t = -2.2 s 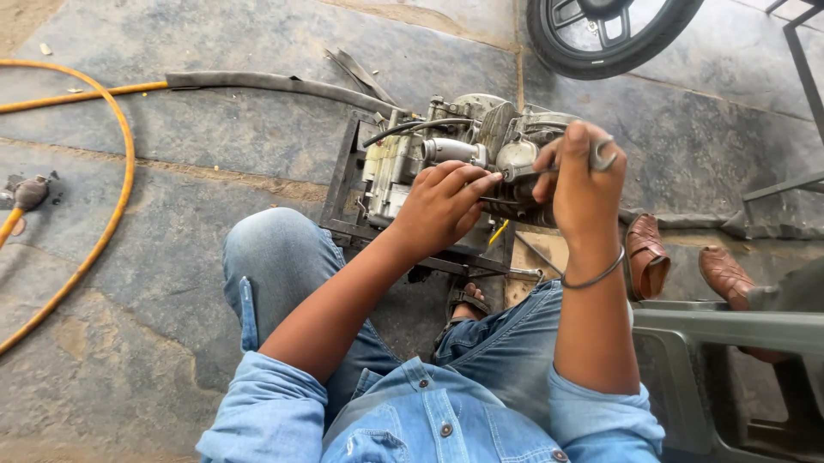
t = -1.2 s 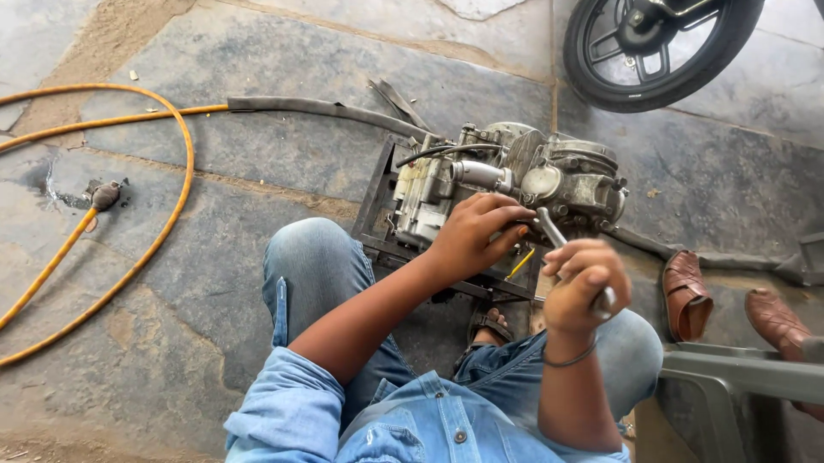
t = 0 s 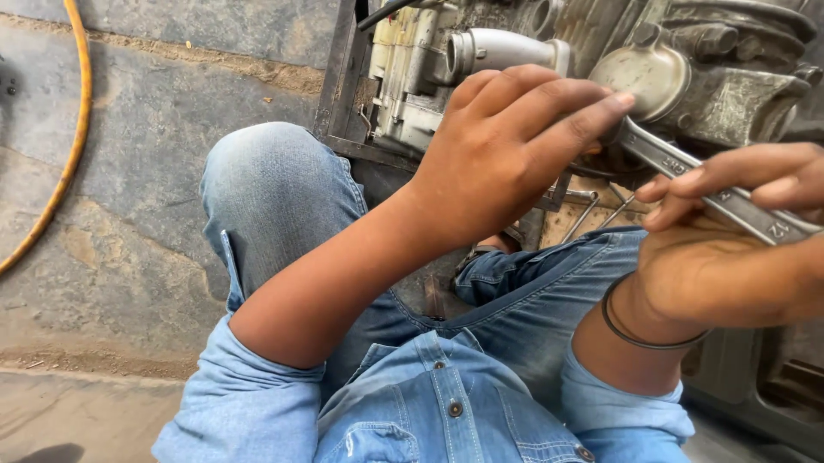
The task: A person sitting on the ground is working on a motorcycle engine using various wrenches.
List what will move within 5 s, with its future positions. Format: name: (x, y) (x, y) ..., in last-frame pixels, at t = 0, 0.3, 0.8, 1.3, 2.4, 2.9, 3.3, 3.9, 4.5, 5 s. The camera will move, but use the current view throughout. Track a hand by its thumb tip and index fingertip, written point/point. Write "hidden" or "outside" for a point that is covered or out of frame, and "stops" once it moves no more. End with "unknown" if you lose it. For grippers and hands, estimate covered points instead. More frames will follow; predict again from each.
steel open-ended wrench: (715, 190) (717, 211) (565, 44) (638, 134) (731, 216) (802, 209) (708, 177) (660, 181) (653, 184) (676, 196)
left hand: (583, 142)/(630, 95) (575, 134)/(627, 93) (503, 93)/(544, 56) (567, 104)/(601, 59) (604, 119)/(614, 93) (593, 112)/(598, 92) (594, 105)/(601, 57) (584, 117)/(613, 78) (562, 153)/(622, 92) (547, 160)/(627, 79)
right hand: outside/(747, 194) outside/(762, 197) (582, 83)/(574, 83) (697, 132)/(654, 128) outside outside outside/(823, 206) (757, 296)/(716, 249) (728, 310)/(689, 254) (746, 334)/(715, 273)

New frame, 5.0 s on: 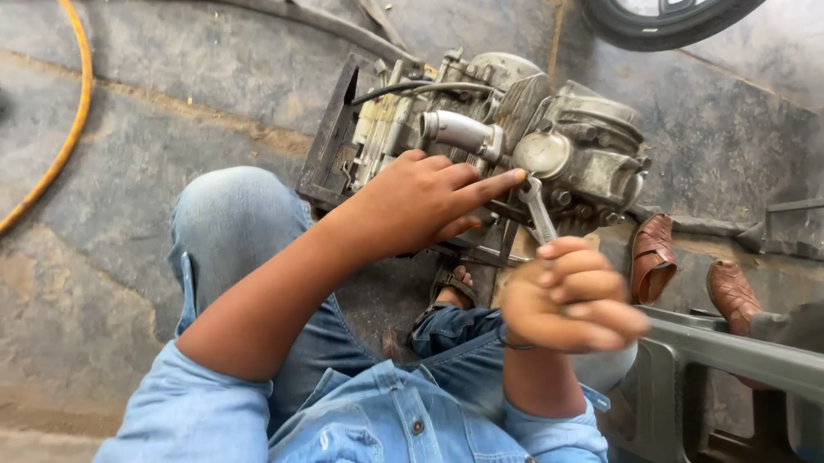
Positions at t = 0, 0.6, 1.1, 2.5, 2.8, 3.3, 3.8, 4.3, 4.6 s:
steel open-ended wrench: (551, 247) (552, 246) (546, 256) (543, 247) (541, 249) (505, 238) (570, 238) (602, 190) (591, 191)
left hand: (474, 223)/(519, 172) (490, 231)/(505, 198) (488, 237)/(516, 193) (483, 225)/(515, 186) (482, 222)/(515, 185) (480, 222)/(511, 184) (484, 224)/(514, 186) (484, 225)/(509, 179) (496, 223)/(507, 173)
right hand: (597, 342)/(581, 303) (636, 281)/(593, 260) (597, 324)/(571, 295) (575, 328)/(557, 295) (562, 339)/(555, 297) (492, 325)/(498, 298) (677, 311)/(615, 271) (727, 201)/(654, 196) (727, 192)/(664, 184)

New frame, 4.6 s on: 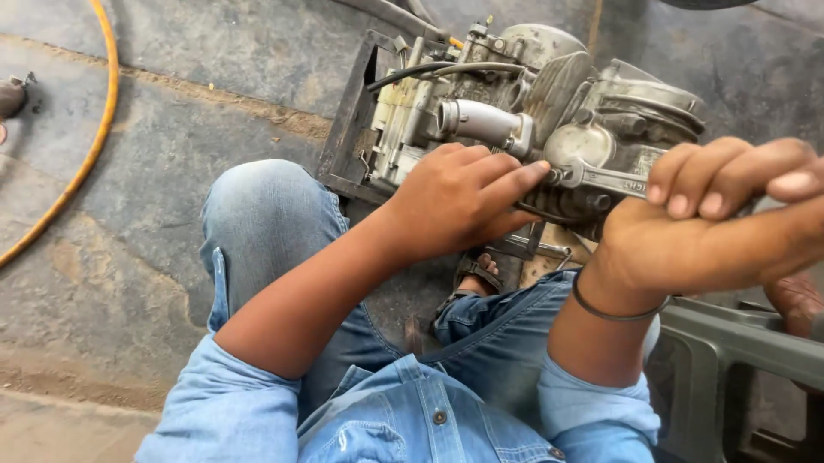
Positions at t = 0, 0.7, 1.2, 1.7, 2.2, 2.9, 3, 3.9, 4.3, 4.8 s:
steel open-ended wrench: (650, 190) (623, 202) (589, 253) (577, 265) (563, 256) (537, 277) (516, 275) (459, 254) (482, 248) (493, 275)
left hand: (528, 223)/(544, 166) (526, 215)/(552, 166) (521, 239)/(561, 185) (527, 244)/(560, 191) (528, 235)/(543, 183) (529, 214)/(537, 184) (526, 212)/(534, 186) (526, 243)/(480, 244) (543, 151)/(524, 112) (544, 126)/(534, 112)
right hand: outside/(752, 184) (791, 249)/(732, 206) (641, 354)/(627, 299) (613, 364)/(597, 314) (598, 356)/(578, 303) (547, 366)/(537, 323) (480, 341)/(488, 320) (454, 269)/(449, 252) (473, 264)/(466, 250) (492, 287)/(483, 282)

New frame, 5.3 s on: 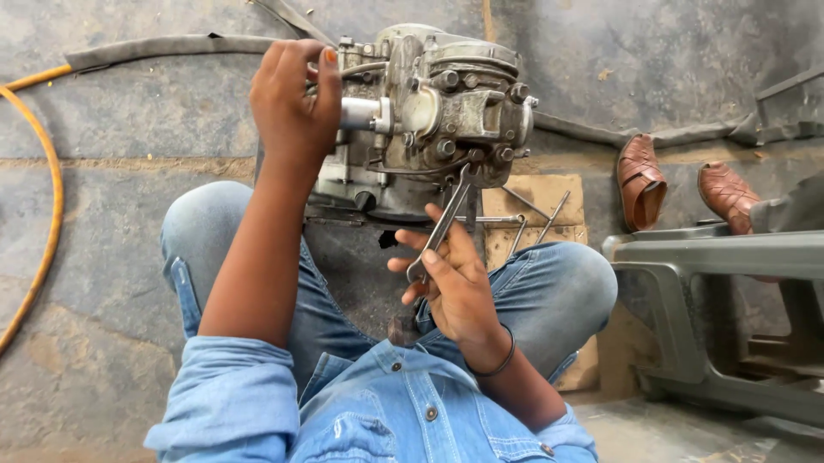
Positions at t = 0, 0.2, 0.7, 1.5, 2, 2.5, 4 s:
steel open-ended wrench: (442, 225) (444, 221) (462, 207) (468, 212) (506, 210) (535, 182) (566, 215)
left hand: (328, 54)/(324, 56) (328, 53)/(322, 57) (341, 53)/(336, 58) (353, 72)/(341, 66) (339, 72)/(335, 72) (339, 67)/(330, 69) (352, 95)/(333, 76)
right hand: (431, 253)/(432, 209) (431, 245)/(434, 204) (452, 214)/(438, 203) (444, 235)/(460, 229) (514, 224)/(497, 226) (555, 182)/(551, 174) (555, 204)/(544, 205)

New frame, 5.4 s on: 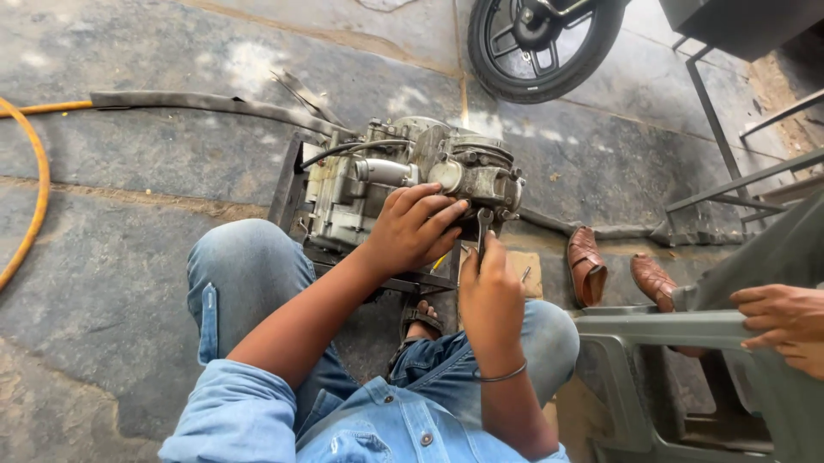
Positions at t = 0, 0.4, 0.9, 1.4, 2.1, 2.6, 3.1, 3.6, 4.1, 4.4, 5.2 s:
steel open-ended wrench: (483, 244) (480, 262) (446, 266) (527, 245) (481, 249) (449, 264) (450, 250) (448, 243) (522, 244) (516, 231) (493, 240)
left hand: (456, 229)/(462, 203) (442, 229)/(446, 209) (430, 205)/(428, 177) (432, 214)/(429, 186) (423, 215)/(426, 185) (423, 210)/(424, 186) (420, 205)/(429, 185) (410, 189)/(408, 169) (382, 191)/(380, 145) (381, 192)/(383, 145) (372, 181)/(355, 134)
right hand: (470, 252)/(486, 234) (484, 257)/(479, 249) (469, 245)/(449, 242) (514, 247)/(522, 221) (468, 263)/(479, 245) (465, 252)/(435, 256) (466, 237)/(436, 241) (449, 226)/(419, 238) (529, 244)/(503, 211) (511, 233)/(539, 210) (497, 247)/(500, 235)

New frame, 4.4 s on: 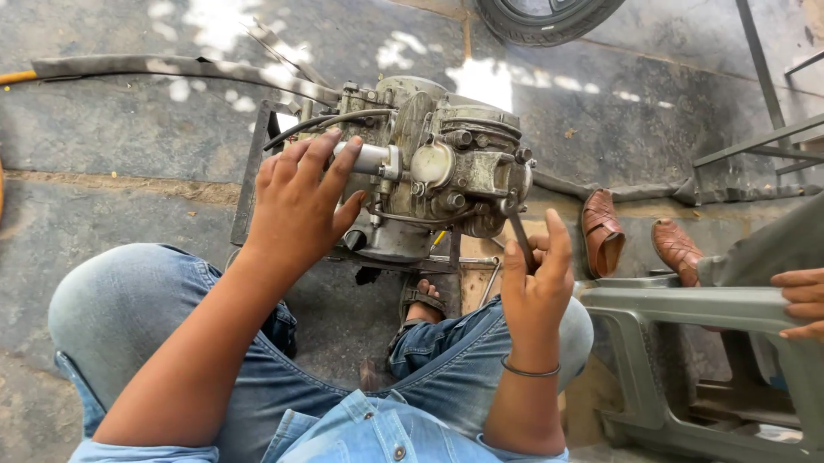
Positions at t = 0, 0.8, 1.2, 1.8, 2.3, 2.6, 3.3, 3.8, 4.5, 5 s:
steel open-ended wrench: (521, 240) (494, 248) (482, 236) (489, 261) (493, 259) (494, 261) (500, 263) (490, 261) (487, 253) (485, 250)
left hand: (357, 198)/(354, 142) (345, 184)/(318, 127) (385, 219)/(379, 159) (388, 234)/(379, 162) (398, 246)/(395, 142) (402, 244)/(393, 146) (405, 247)/(391, 151) (403, 246)/(385, 146) (406, 233)/(392, 140) (408, 241)/(386, 148)
right hand: (515, 243)/(551, 214) (499, 258)/(503, 241) (475, 247)/(469, 241) (518, 281)/(478, 270) (512, 288)/(463, 268) (507, 271)/(460, 267) (517, 272)/(465, 255) (497, 296)/(460, 248) (465, 266)/(475, 246) (477, 262)/(486, 251)

